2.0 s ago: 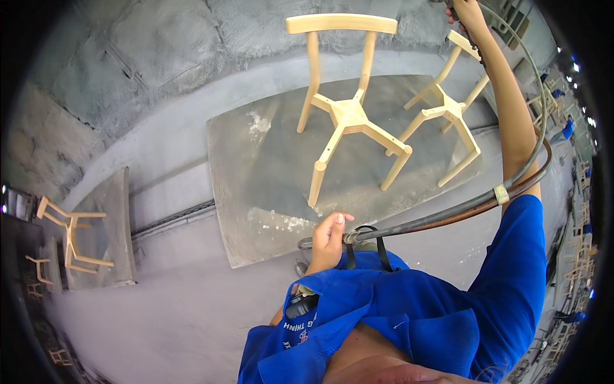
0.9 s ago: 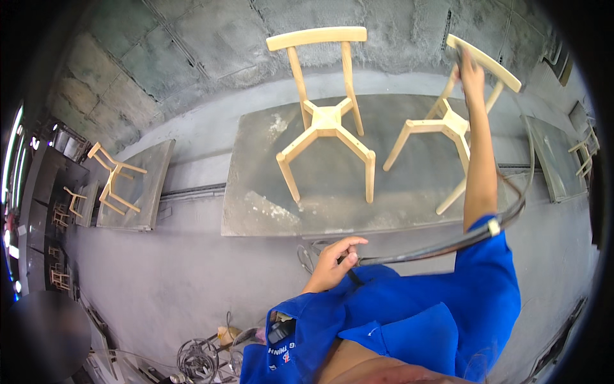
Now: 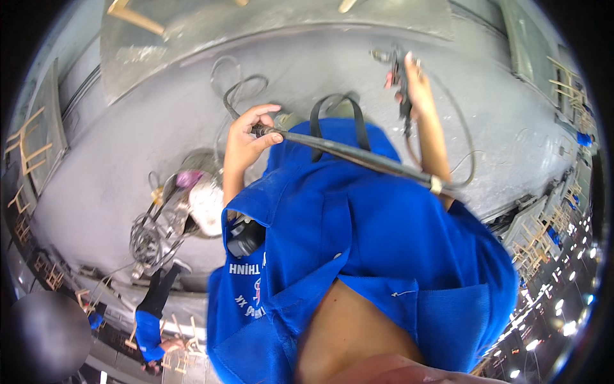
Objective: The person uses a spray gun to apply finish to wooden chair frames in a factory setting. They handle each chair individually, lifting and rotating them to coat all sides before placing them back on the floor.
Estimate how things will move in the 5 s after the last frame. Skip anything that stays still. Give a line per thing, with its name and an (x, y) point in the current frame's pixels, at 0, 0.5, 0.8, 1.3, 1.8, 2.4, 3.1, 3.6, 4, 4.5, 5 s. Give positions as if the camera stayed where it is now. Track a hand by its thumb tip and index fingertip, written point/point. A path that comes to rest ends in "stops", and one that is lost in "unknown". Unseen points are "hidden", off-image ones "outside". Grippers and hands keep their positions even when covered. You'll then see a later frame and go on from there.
metal spray gun: (397, 69) (477, 138) (479, 106) (489, 76) (504, 48) (508, 46) outside outside (461, 13) outside outside
grey and brown hose bundle: (398, 169) (430, 137) (446, 108) (464, 73) (490, 63) (492, 52) (512, 41) (471, 21) (474, 48) outside outside
left hand: (284, 138)/(276, 109) (445, 100)/(443, 98) outside outside outside unknown
right hand: (407, 55)/(393, 65) (477, 137)/(475, 132) (479, 102)/(473, 102) (488, 71)/(482, 74) (513, 50)/(499, 49) (519, 50)/(502, 45) outside outside (469, 8)/(456, 14) outside outside

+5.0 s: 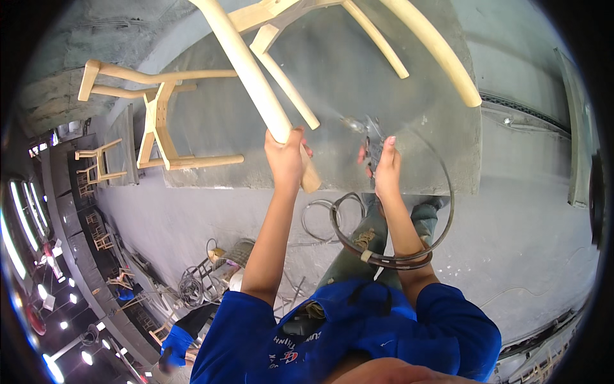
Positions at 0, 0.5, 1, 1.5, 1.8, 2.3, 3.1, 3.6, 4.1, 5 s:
metal spray gun: (372, 136) (396, 67) (362, 88) (339, 114) outside (62, 177) (555, 263) (545, 326) (487, 251) (388, 248)
wooden chair frame: (280, 13) (283, 5) (273, 10) (259, 13) (267, 27) (271, 47) (335, 117) (377, 77) stops
grey and brown hose bundle: (368, 256) (370, 224) (361, 236) (349, 297) (331, 288) (303, 368) (424, 314) (423, 353) (425, 317) (341, 333)
left hand: (300, 128)/(292, 125) (290, 119)/(284, 119) (285, 115)/(281, 116) (296, 134)/(289, 135) (317, 161)/(307, 162) (330, 176)/(318, 171) (319, 180)/(298, 166) (359, 149)/(340, 130) (368, 270)/(366, 277) (289, 286)/(289, 289)
right hand: (393, 134)/(363, 144) (398, 74)/(389, 76) (375, 113)/(363, 93) (385, 160)/(344, 106) outside (66, 240)/(97, 135) (571, 287)/(549, 252) unknown

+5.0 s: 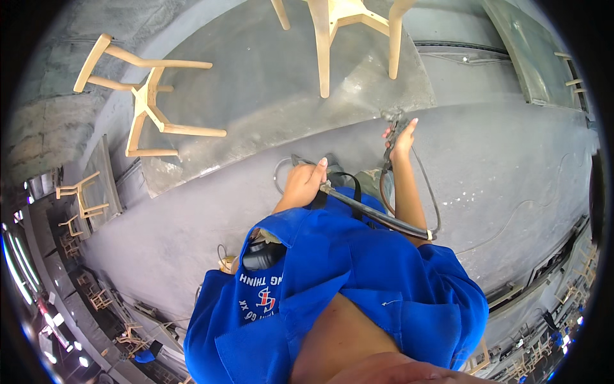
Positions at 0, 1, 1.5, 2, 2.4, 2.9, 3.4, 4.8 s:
metal spray gun: (396, 125) hidden (585, 148) (453, 167) (495, 149) (571, 143) (558, 112) (438, 58)
wooden chair frame: (345, 10) (345, 10) (345, 10) (347, 11) (361, 33) (354, 1) (344, 13) (344, 13)
grey and brown hose bundle: (393, 223) (420, 283) (413, 257) (420, 241) (451, 229) (513, 216) (472, 193) (383, 232)
left hand: (324, 160)/(322, 181) (364, 144)/(362, 170) (293, 27)/(296, 19) (253, 22)/(263, 8) (366, 65)/(352, 44) outside (414, 132)/(408, 141) (316, 160)/(314, 176)

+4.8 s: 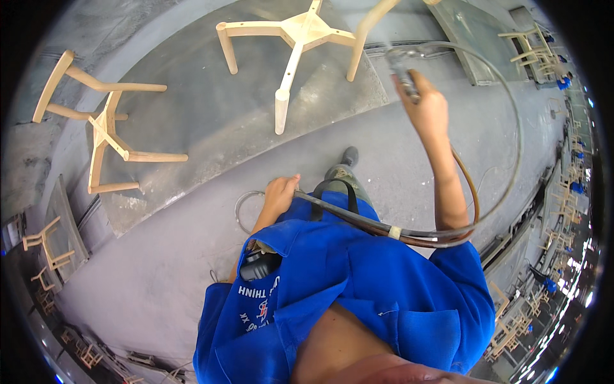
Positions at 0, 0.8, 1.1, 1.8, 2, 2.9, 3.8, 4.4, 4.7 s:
metal spray gun: (403, 73) (386, 104) (366, 127) (321, 91) (307, 92) (348, 101) (396, 79) (435, 145) (440, 139)
wooden chair frame: (306, 30) (306, 30) (306, 30) (306, 30) (306, 30) (306, 30) (307, 30) (288, 66) (288, 38)
grey and brown hose bundle: (374, 226) (415, 205) (407, 205) (352, 173) (341, 166) (336, 165) (379, 191) (409, 205) (423, 195)
left hand: (297, 175)/(295, 191) (341, 173)/(329, 194) (345, 178)/(334, 199) (305, 165)/(298, 183) (291, 163)/(286, 182) (291, 144)/(284, 163) (292, 72)/(281, 89) (278, 121)/(285, 131) (296, 74)/(297, 84)
right hand: (398, 82)/(410, 76) (386, 102)/(381, 114) (368, 121)/(359, 130) (330, 89)/(315, 93) (313, 85)/(301, 92) (366, 109)/(345, 97) (423, 90)/(389, 75) (456, 151)/(429, 140) (461, 141)/(435, 135)

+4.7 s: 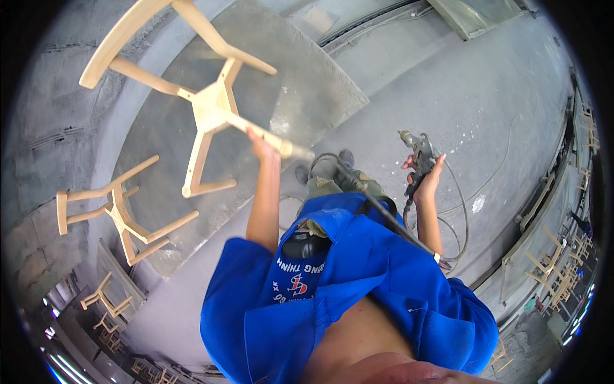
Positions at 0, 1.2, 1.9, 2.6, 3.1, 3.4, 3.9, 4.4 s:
metal spray gun: (421, 156) (357, 134) (343, 123) (328, 173) (288, 192) (238, 204) (181, 187) (192, 148)
wooden chair frame: (213, 108) (221, 72) stops
grey and brown hose bundle: (403, 232) (386, 225) (357, 274) (361, 264) (305, 280) (274, 298) (249, 308) (250, 252)
left hand: (245, 128)/(257, 129) (284, 225)/(296, 238) (260, 236)/(274, 248) (266, 246)/(277, 260) (213, 267)/(226, 277) (198, 263)/(212, 273) (196, 253)/(211, 260) (195, 265)/(207, 267)
right hand: (447, 154)/(415, 149) (352, 135)/(360, 133) (335, 130)/(341, 134) (333, 165)/(324, 174) (281, 193)/(287, 196) (235, 212)/(246, 203) (181, 197)/(191, 185) (193, 156)/(198, 146)

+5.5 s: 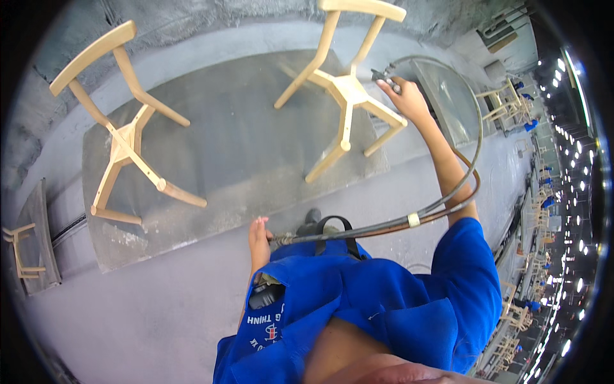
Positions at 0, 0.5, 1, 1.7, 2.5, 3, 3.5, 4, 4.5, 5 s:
metal spray gun: (386, 81) outside (471, 16) (421, 102) (432, 174) (429, 181) (430, 191) (467, 242) (473, 215) (489, 211)
grey and brown hose bundle: (384, 227) (447, 200) (473, 159) (449, 180) (455, 223) (439, 245) (447, 244) (458, 263) (478, 233) (490, 219)
left hand: (259, 218)/(268, 218) (291, 202)/(308, 212) (348, 179)/(357, 189) (413, 164)/(409, 174) (438, 180)/(429, 185) (413, 197)/(405, 202) (415, 205)/(409, 212) (467, 205)/(459, 213) (490, 188)/(483, 193) (489, 186)/(488, 187)
right hand: (381, 81)/(390, 83) outside outside (435, 99)/(416, 98) (443, 172)/(428, 173) (439, 180)/(422, 181) (442, 191)/(427, 199) (468, 238)/(462, 239) (473, 212)/(470, 213) (490, 208)/(486, 207)

